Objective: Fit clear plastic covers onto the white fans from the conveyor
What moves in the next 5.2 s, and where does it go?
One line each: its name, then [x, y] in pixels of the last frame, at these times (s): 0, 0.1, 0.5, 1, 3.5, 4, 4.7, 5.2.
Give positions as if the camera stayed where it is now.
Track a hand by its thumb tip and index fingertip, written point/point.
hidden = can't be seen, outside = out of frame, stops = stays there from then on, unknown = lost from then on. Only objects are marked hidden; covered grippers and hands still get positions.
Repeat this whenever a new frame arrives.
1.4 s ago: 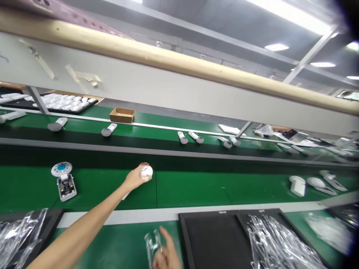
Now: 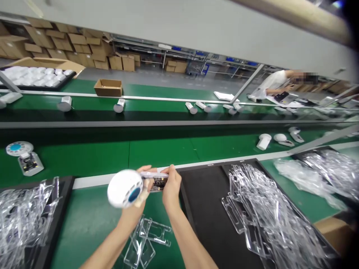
white handheld fan: [137, 186] [140, 169] [141, 145] [143, 137] hidden hidden hidden hidden
clear plastic cover: [154, 180] [155, 172] hidden hidden hidden hidden hidden hidden
bunch of clear plastic covers: hidden hidden hidden [246, 185] [246, 185] [253, 181] [257, 178] [269, 179]
left hand: [153, 173]/[149, 164] [150, 162]/[148, 158] [137, 160]/[150, 168] [145, 192]/[138, 167] [251, 196]/[239, 183] [249, 179]/[242, 177] [258, 177]/[241, 172] [268, 180]/[245, 170]
right hand: [171, 164]/[162, 174] [168, 160]/[160, 168] [148, 145]/[141, 151] [153, 174]/[156, 193] [258, 172]/[268, 180] [266, 173]/[268, 181] [261, 172]/[257, 176] [272, 174]/[258, 173]

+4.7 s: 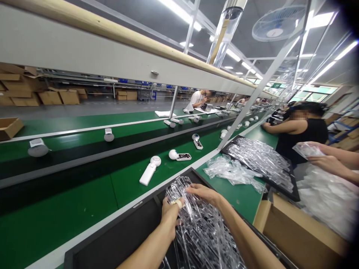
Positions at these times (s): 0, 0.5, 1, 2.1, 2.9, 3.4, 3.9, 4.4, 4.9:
white handheld fan: [150, 170] [150, 170] [150, 170] [88, 196] [40, 241] [38, 259] [2, 220] stops
white handheld fan: [179, 155] [179, 155] [179, 155] [179, 155] [179, 155] [179, 155] [179, 155] [84, 200] outside
bunch of clear plastic covers: [182, 199] [174, 207] outside outside stops
clear plastic cover: hidden hidden hidden [146, 217] [91, 237] [81, 250] [1, 232] stops
clear plastic cover: hidden hidden [170, 204] [170, 204] [170, 204] [170, 204] [173, 197] [109, 199] [60, 231]
left hand: [182, 197]/[172, 195] [176, 207]/[163, 197] outside [90, 170]/[102, 168] outside/[5, 223] outside/[21, 243] unknown
right hand: [184, 188]/[186, 192] [178, 195]/[173, 197] outside/[123, 250] [122, 234]/[122, 217] outside [62, 231]/[41, 261] [173, 202]/[177, 193] [115, 210]/[114, 186] [67, 245]/[75, 210]

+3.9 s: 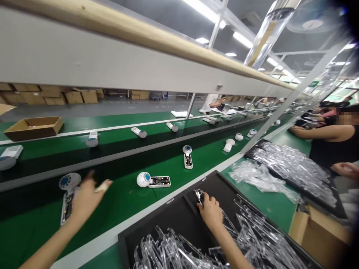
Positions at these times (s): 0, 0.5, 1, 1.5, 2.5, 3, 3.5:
white handheld fan: [153, 180] [142, 193] [107, 215] [98, 224] [94, 202] [49, 213] [49, 213]
white handheld fan: [188, 157] [188, 157] [188, 157] [188, 157] [188, 157] [148, 173] [142, 180]
clear plastic cover: [200, 198] [154, 195] [123, 217] [120, 229] [107, 208] hidden hidden
right hand: [201, 203]/[204, 195] [159, 204]/[157, 184] [129, 230]/[131, 201] [131, 240]/[128, 205] [156, 239]/[159, 228] unknown

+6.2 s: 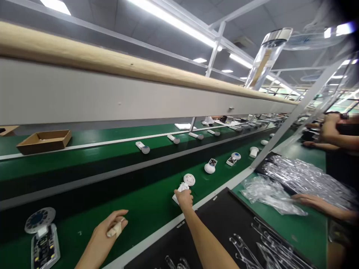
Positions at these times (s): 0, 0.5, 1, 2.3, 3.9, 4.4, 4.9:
white handheld fan: [184, 188] [108, 254] outside [124, 238] outside stops
clear plastic cover: [183, 191] [136, 263] outside [137, 245] outside stops
left hand: [126, 219]/[127, 214] [116, 195]/[134, 195] [105, 215]/[102, 202] [126, 213]/[126, 213] [112, 215]/[114, 210] [98, 260]/[114, 224] outside/[132, 264]
right hand: [177, 187]/[181, 188] [135, 231]/[133, 241] [107, 264]/[125, 222] [158, 228]/[149, 240] outside/[189, 260] outside outside

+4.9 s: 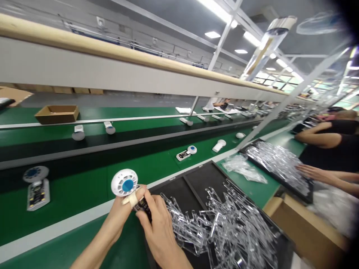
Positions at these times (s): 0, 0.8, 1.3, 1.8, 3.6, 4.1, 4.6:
white handheld fan: [134, 194] [123, 166] hidden hidden hidden hidden hidden
white handheld fan: [186, 153] [186, 153] [182, 155] [186, 156] [107, 165] hidden hidden
white handheld fan: [219, 145] [219, 145] [219, 145] [219, 145] [219, 145] [194, 154] [229, 153]
clear plastic cover: hidden hidden hidden hidden [179, 212] [186, 202] [193, 189]
left hand: [144, 189]/[144, 184] [131, 155]/[122, 150] [184, 153]/[179, 150] [183, 152]/[177, 143] [148, 153]/[142, 144] [196, 163]/[194, 152] [177, 154]/[181, 160]
right hand: [143, 207]/[146, 186] [183, 237]/[181, 221] unknown

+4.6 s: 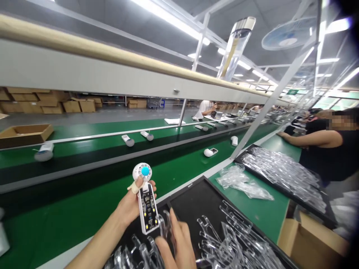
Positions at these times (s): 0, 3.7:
right hand: [163, 235]/[172, 209] [63, 226]/[61, 229]

